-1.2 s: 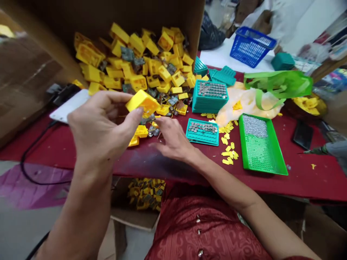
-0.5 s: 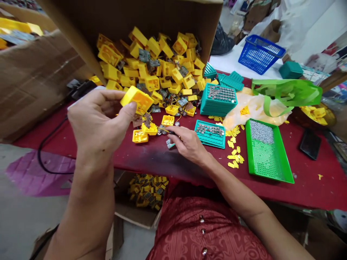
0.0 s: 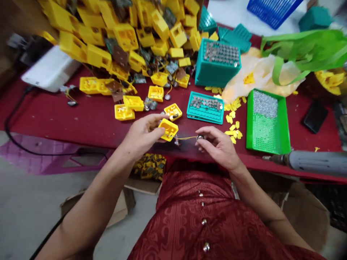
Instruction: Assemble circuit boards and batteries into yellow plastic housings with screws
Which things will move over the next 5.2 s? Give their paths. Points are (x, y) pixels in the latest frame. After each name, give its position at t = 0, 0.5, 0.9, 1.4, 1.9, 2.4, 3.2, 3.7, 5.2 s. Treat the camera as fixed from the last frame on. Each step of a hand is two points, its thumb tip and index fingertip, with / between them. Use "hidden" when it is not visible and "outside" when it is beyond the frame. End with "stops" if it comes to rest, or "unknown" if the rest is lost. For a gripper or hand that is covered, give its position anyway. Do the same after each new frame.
yellow plastic housing: (168, 129) (184, 135) (191, 135) (187, 136) (194, 136) (199, 136) (193, 131) (197, 131) (204, 138)
small circuit board with wired round buzzer: (199, 137) (213, 135) (210, 135) (210, 132) (213, 123) (208, 129) (208, 132) (213, 131) (207, 143)
left hand: (171, 127)/(171, 119) (190, 127)/(191, 129) (196, 129)/(196, 131) (192, 127)/(192, 131) (190, 132)/(197, 133) (197, 129)/(201, 127) (192, 121)/(194, 126) (199, 124)/(197, 127) (209, 138)/(206, 130)
right hand: (197, 139)/(193, 132) (212, 137)/(208, 131) (212, 137)/(209, 136) (213, 132)/(211, 133) (214, 125)/(212, 125) (211, 132)/(208, 133) (211, 133)/(205, 132) (214, 132)/(213, 130) (209, 143)/(206, 147)

